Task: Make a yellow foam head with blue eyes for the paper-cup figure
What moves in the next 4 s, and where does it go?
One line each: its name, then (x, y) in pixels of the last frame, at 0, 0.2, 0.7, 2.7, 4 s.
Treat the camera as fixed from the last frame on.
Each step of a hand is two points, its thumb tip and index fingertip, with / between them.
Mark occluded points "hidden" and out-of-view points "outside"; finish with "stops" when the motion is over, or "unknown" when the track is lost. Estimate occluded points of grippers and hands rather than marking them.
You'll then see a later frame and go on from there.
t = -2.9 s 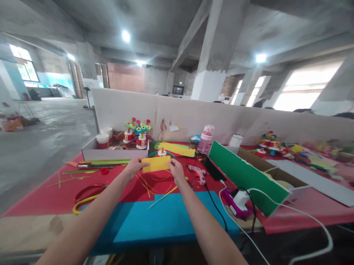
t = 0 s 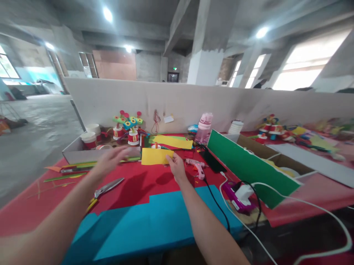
yellow foam strip: (157, 157) (155, 159) (152, 161) (150, 154) (170, 156)
left hand: (128, 151)/(128, 148) (152, 157)/(151, 155) (144, 159)/(145, 160) (137, 155)/(138, 160) unknown
right hand: (166, 155)/(165, 154) (165, 157)/(163, 156) (162, 159)/(161, 158) (155, 161)/(154, 162) (164, 157)/(166, 158)

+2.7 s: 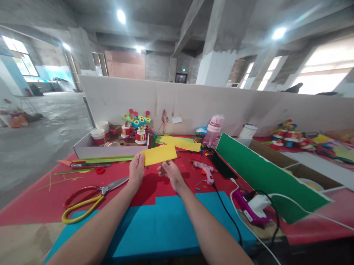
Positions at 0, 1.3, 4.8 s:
yellow foam strip: (159, 155) (178, 158) (165, 161)
right hand: (164, 161)/(162, 163) (172, 158)/(175, 159) (161, 167)/(163, 162)

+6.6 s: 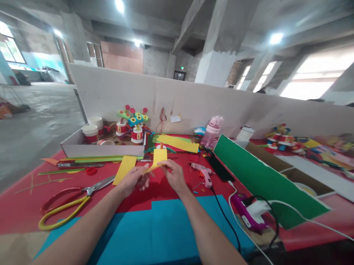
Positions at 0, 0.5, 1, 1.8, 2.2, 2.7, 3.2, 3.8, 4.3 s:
yellow foam strip: (159, 159) (155, 161) (153, 168) (150, 171) (159, 168) (154, 172) (154, 174) (163, 139) (161, 140)
left hand: (150, 166)/(152, 172) (150, 168)/(152, 173) (150, 166)/(150, 176) (146, 165)/(144, 175) (147, 165)/(148, 161) (147, 172)/(146, 177) (148, 177)/(149, 177) (151, 170)/(152, 170) (152, 171)/(153, 173)
right hand: (162, 167)/(157, 162) (165, 163)/(164, 157) (164, 167)/(158, 166) (160, 172)/(152, 160) (163, 168)/(160, 164) (157, 173)/(156, 168) (158, 172)/(154, 170) (169, 139)/(166, 137) (167, 140)/(164, 138)

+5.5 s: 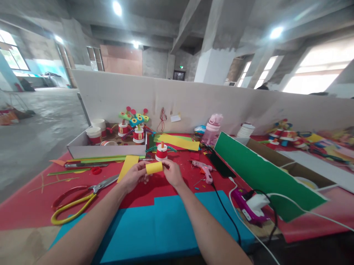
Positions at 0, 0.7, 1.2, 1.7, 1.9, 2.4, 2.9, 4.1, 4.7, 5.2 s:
yellow foam strip: (154, 168) (151, 170) (153, 170) (155, 177) (151, 170) (146, 161) (149, 167) (155, 163) (158, 163) (152, 162)
left hand: (151, 170)/(151, 166) (146, 170)/(150, 165) (144, 168)/(152, 165) (150, 165)/(148, 165) (145, 161)/(140, 165) (142, 160)/(138, 164) (146, 165)/(147, 164) (145, 165)/(149, 162) (147, 162)/(149, 164) (151, 165)/(151, 167)
right hand: (162, 165)/(157, 163) (156, 167)/(153, 169) (154, 169)/(151, 168) (156, 166)/(153, 170) (160, 163)/(156, 159) (153, 171)/(150, 168) (153, 170)/(152, 169) (161, 164)/(161, 162) (161, 162)/(161, 162) (158, 163)/(161, 159)

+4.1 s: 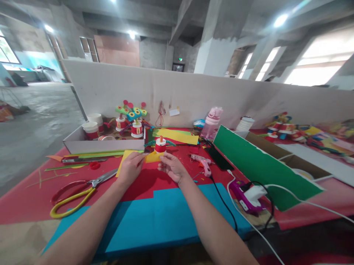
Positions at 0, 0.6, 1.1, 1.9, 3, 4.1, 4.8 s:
yellow foam strip: (153, 157) (157, 157) (151, 155) (157, 157) (151, 157) (152, 159) (142, 153)
left hand: (143, 159)/(148, 157) (145, 156)/(148, 158) (149, 159)/(149, 161) (151, 162)/(148, 165) (148, 159)/(148, 160) (150, 160)/(150, 161) (139, 155)/(138, 157)
right hand: (159, 157)/(159, 155) (160, 155)/(160, 156) (157, 157)/(159, 153) (158, 157)/(159, 157) (153, 161)/(152, 157) (156, 156)/(155, 159) (170, 148)/(163, 152)

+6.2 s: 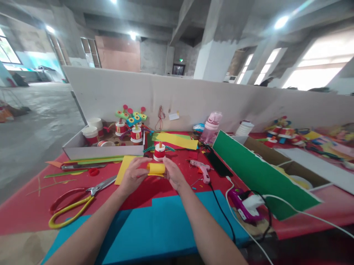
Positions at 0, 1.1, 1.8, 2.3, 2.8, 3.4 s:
yellow foam strip: (157, 169) (152, 165) stops
pink hot glue gun: (201, 169) (208, 163) (185, 171) (175, 170) (172, 170) (170, 172)
left hand: (148, 171)/(151, 175) (145, 169)/(147, 171) (144, 168)/(147, 169) stops
right hand: (163, 159)/(158, 160) (208, 171)/(213, 169) (188, 179)/(186, 180) (174, 180)/(175, 171) (172, 181)/(173, 169) (169, 182)/(170, 170)

